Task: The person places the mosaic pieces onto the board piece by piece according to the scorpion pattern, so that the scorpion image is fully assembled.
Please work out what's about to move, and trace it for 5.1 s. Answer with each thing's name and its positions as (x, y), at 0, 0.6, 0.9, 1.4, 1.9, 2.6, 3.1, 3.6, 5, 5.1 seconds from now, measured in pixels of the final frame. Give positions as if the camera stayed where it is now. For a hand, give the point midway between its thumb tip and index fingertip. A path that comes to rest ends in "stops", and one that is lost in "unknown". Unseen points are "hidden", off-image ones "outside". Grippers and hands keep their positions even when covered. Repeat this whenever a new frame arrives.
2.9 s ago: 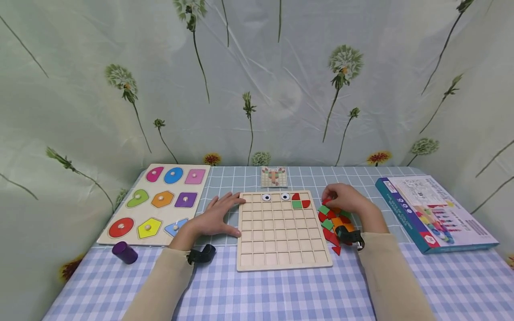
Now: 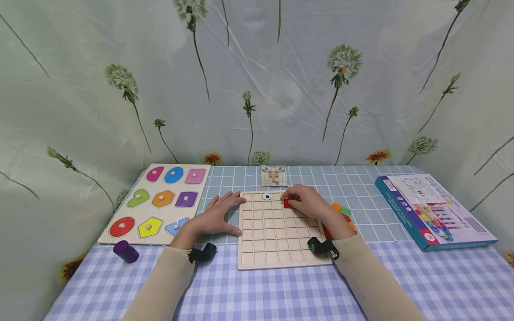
orange square mosaic piece: hidden hidden hidden hidden hidden hidden (335, 206) (334, 205) (309, 191) (307, 191)
right hand: (283, 202) (282, 202) (282, 202) (285, 200) (300, 194) (322, 201) (330, 209) (331, 208) (307, 191) (304, 192)

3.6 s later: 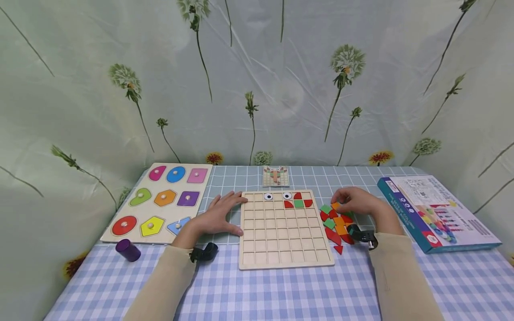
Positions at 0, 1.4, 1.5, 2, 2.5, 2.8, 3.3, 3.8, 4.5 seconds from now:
orange square mosaic piece: (336, 206) (311, 191) (309, 192) (295, 197) (286, 199) (283, 202) (281, 203) stops
right hand: (332, 209) (309, 192) (306, 192) (292, 199) (285, 200) (282, 202) (280, 203) stops

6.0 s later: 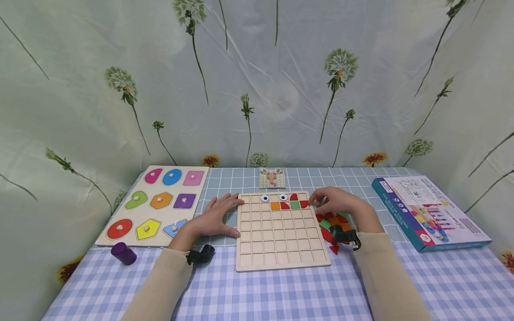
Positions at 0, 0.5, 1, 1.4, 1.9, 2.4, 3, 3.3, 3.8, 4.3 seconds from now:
red quarter-circle mosaic piece: (320, 218) (320, 218) (319, 216) (318, 213) (309, 204) (297, 200) (286, 201) (282, 202) (270, 199) (266, 204)
right hand: (310, 209) (315, 215) (316, 215) (314, 209) (305, 202) (295, 201) (284, 203) (280, 203) (269, 200) (266, 202)

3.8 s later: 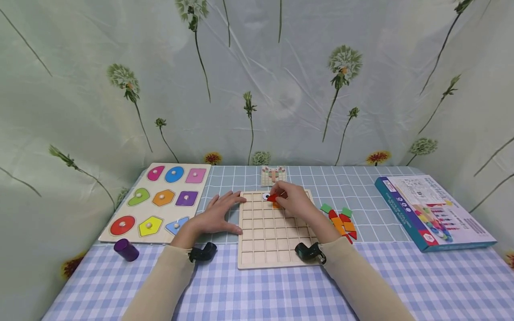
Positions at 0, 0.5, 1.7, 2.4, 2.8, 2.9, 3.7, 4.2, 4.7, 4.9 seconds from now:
right hand: (271, 198) (268, 201) (266, 204) (266, 205) (270, 206) (273, 204) (316, 202) (322, 209) stops

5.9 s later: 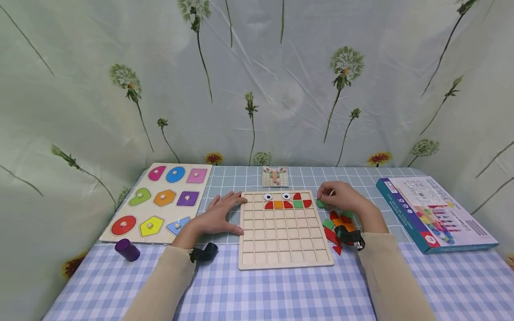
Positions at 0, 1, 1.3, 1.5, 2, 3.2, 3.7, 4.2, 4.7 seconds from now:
green square mosaic piece: (320, 203) (297, 200) (289, 203) (285, 205) (276, 210) (269, 214) stops
right hand: (318, 200) (294, 199) (287, 203) (283, 205) (273, 211) (268, 215) (268, 214) (277, 210) (302, 202)

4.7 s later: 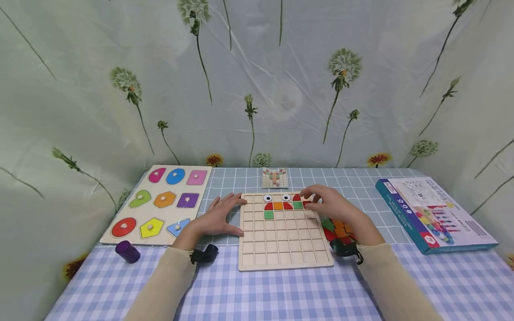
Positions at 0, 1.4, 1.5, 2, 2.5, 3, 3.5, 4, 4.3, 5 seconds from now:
orange square mosaic piece: (337, 223) (337, 223) (337, 223) (336, 222) (337, 222) (333, 217) (328, 211) (324, 209) (322, 206) (305, 203)
right hand: (301, 203) (328, 221) (328, 221) (328, 222) (331, 223) (329, 219) (325, 213) (322, 210) (318, 208) (304, 204)

